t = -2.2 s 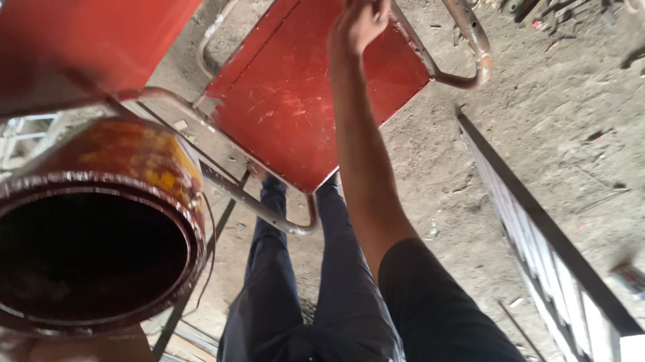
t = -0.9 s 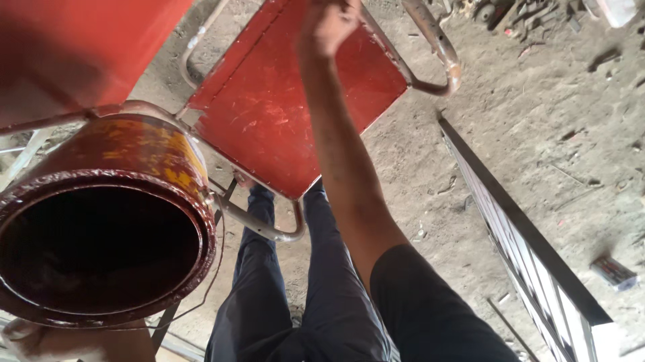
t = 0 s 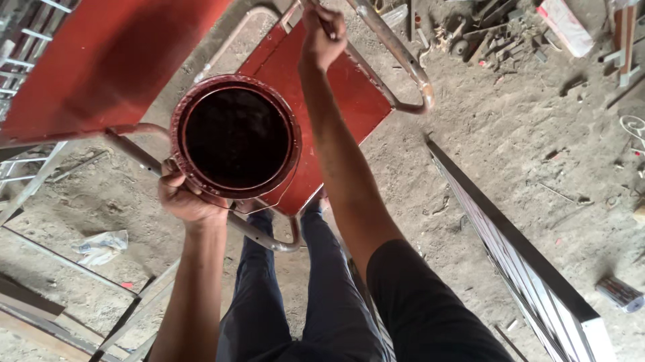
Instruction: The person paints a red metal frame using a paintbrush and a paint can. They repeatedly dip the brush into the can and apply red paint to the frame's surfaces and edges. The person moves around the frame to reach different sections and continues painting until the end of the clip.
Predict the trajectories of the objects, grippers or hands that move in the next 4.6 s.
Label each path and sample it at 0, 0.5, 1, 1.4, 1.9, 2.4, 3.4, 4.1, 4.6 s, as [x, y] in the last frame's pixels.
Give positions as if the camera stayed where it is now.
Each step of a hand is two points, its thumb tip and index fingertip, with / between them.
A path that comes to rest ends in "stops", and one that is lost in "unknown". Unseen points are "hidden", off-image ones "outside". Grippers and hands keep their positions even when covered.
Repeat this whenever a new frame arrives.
open can of red paint: [235, 138] [219, 157] [203, 160] [155, 334] outside outside outside outside [184, 355]
paintbrush: [321, 18] [327, 13] [337, 71] [346, 121] [486, 213] outside outside outside outside
left hand: [181, 170]/[181, 174] [164, 198]/[166, 196] [149, 217]/[158, 226] outside outside outside outside outside outside
right hand: [310, 8]/[312, 13] [324, 2]/[329, 10] outside [389, 145]/[401, 138] [523, 236]/[535, 241] outside outside outside outside

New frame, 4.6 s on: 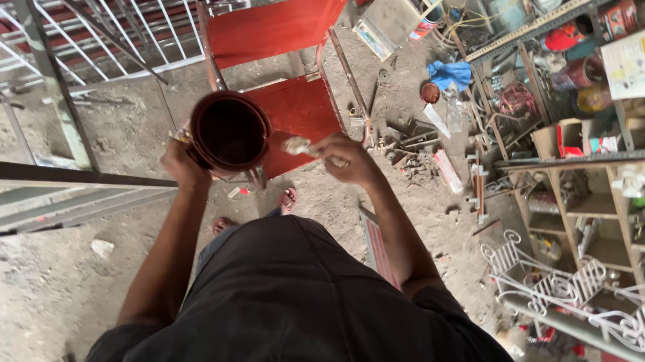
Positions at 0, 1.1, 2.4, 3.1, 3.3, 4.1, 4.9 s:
open can of red paint: [228, 132] [184, 100] [189, 97] [189, 97] [187, 101] [180, 96] [173, 99]
paintbrush: [299, 147] [273, 15] [266, 23] [315, 12] [360, 2] [241, 32] [297, 6]
left hand: [183, 144]/[188, 148] [133, 115]/[134, 118] [137, 110]/[136, 114] [135, 113]/[133, 115] [137, 118]/[135, 122] [127, 112]/[125, 121] [119, 120]/[116, 126]
right hand: [324, 161]/[321, 159] [286, 29]/[288, 30] [290, 39]/[291, 38] [334, 29]/[336, 31] [369, 19]/[369, 22] [264, 40]/[266, 40] [307, 6]/[310, 12]

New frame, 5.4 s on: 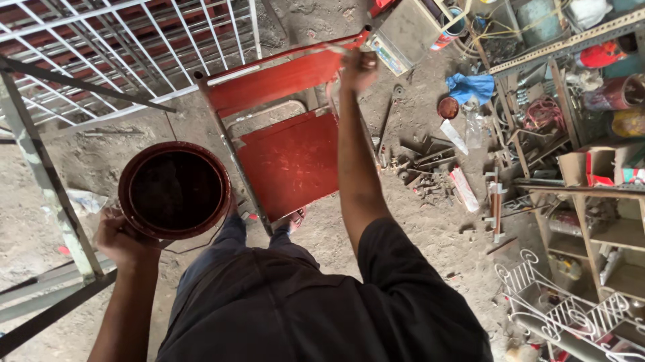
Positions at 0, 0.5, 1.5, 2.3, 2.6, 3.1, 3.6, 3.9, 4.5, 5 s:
open can of red paint: [174, 190] [177, 189] [194, 227] [171, 232] [166, 230] [166, 233] stops
paintbrush: [338, 50] [359, 45] [245, 130] [221, 109] [229, 102] [223, 103] [220, 127] [217, 128] [214, 110] [224, 128]
left hand: [124, 221]/[119, 221] [126, 221]/[120, 230] [153, 267]/[150, 275] [112, 254]/[108, 261] [108, 250]/[104, 257] [109, 254]/[103, 261] [108, 256]/[103, 261] [102, 257]/[97, 260] [100, 255]/[96, 261] [108, 255]/[101, 260]
right hand: [354, 49]/[354, 55] [377, 46]/[375, 53] [260, 141]/[263, 137] [229, 129]/[229, 126] [236, 129]/[235, 126] [230, 118]/[230, 115] [229, 131]/[228, 126] [228, 132]/[226, 128] [225, 135]/[223, 129] [226, 139]/[224, 135]

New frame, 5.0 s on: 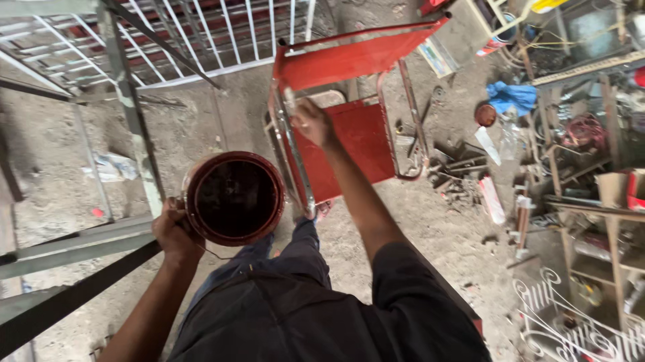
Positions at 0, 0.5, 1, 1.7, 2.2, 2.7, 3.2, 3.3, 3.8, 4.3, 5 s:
open can of red paint: [234, 198] [233, 204] [234, 205] [233, 206] [239, 212] [237, 207] [240, 190] [248, 186] [324, 181] [327, 178] [250, 227]
paintbrush: [291, 102] [277, 101] [286, 90] [288, 117] [293, 115] [283, 110] [374, 130] [379, 151] [393, 211] [387, 192] [251, 304]
left hand: [181, 210]/[175, 213] [182, 214]/[177, 217] [183, 214]/[181, 215] [186, 216]/[182, 219] [192, 226]/[189, 232] [190, 222]/[188, 229] [200, 211]/[197, 218] [210, 202]/[209, 210] [326, 181]/[329, 190] [327, 213]/[329, 219] [235, 349]/[246, 349]
right hand: [291, 113]/[291, 108] [281, 115]/[279, 101] [290, 112]/[291, 110] [297, 136]/[294, 129] [301, 115]/[305, 114] [295, 111]/[296, 108] [391, 146]/[395, 147] [399, 174]/[403, 174] [397, 211]/[400, 203] [483, 173]/[482, 169] outside

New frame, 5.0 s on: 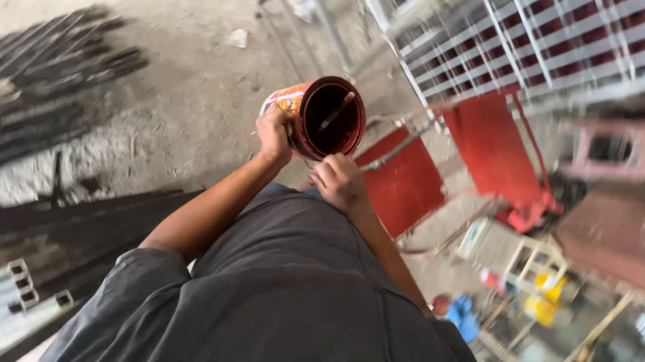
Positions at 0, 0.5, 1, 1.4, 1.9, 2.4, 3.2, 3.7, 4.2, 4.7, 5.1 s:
open can of red paint: [317, 118] [271, 88] [269, 90] [279, 77] [280, 90] [269, 87] [269, 87] [269, 87] hidden hidden hidden
paintbrush: [336, 112] [262, 75] [264, 75] [261, 42] hidden hidden hidden hidden hidden hidden hidden
left hand: [283, 112]/[287, 121] [227, 104]/[234, 110] [173, 153]/[182, 159] [188, 187]/[196, 195] [203, 179]/[211, 184] [157, 73]/[166, 79] outside outside outside outside outside
right hand: [311, 176]/[321, 175] [266, 117]/[279, 114] [249, 65]/[262, 69] [251, 62]/[262, 57] [240, 64]/[249, 61] [227, 16]/[235, 15] outside outside outside outside outside

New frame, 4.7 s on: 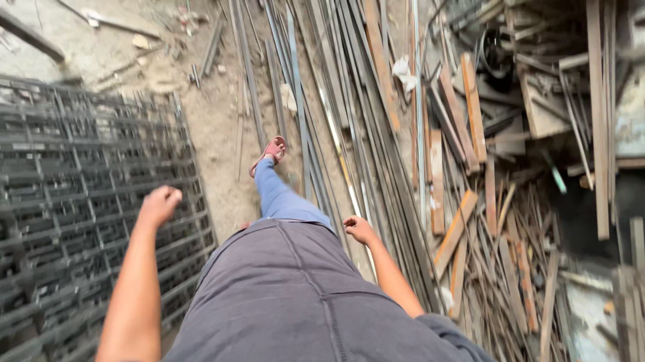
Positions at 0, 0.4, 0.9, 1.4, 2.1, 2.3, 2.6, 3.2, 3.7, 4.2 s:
left hand: [185, 189]/[180, 189] [196, 190]/[195, 204] [149, 5]/[149, 20] outside outside outside outside outside outside outside
right hand: [345, 226]/[342, 218] [334, 60]/[335, 60] outside outside outside outside outside outside outside outside

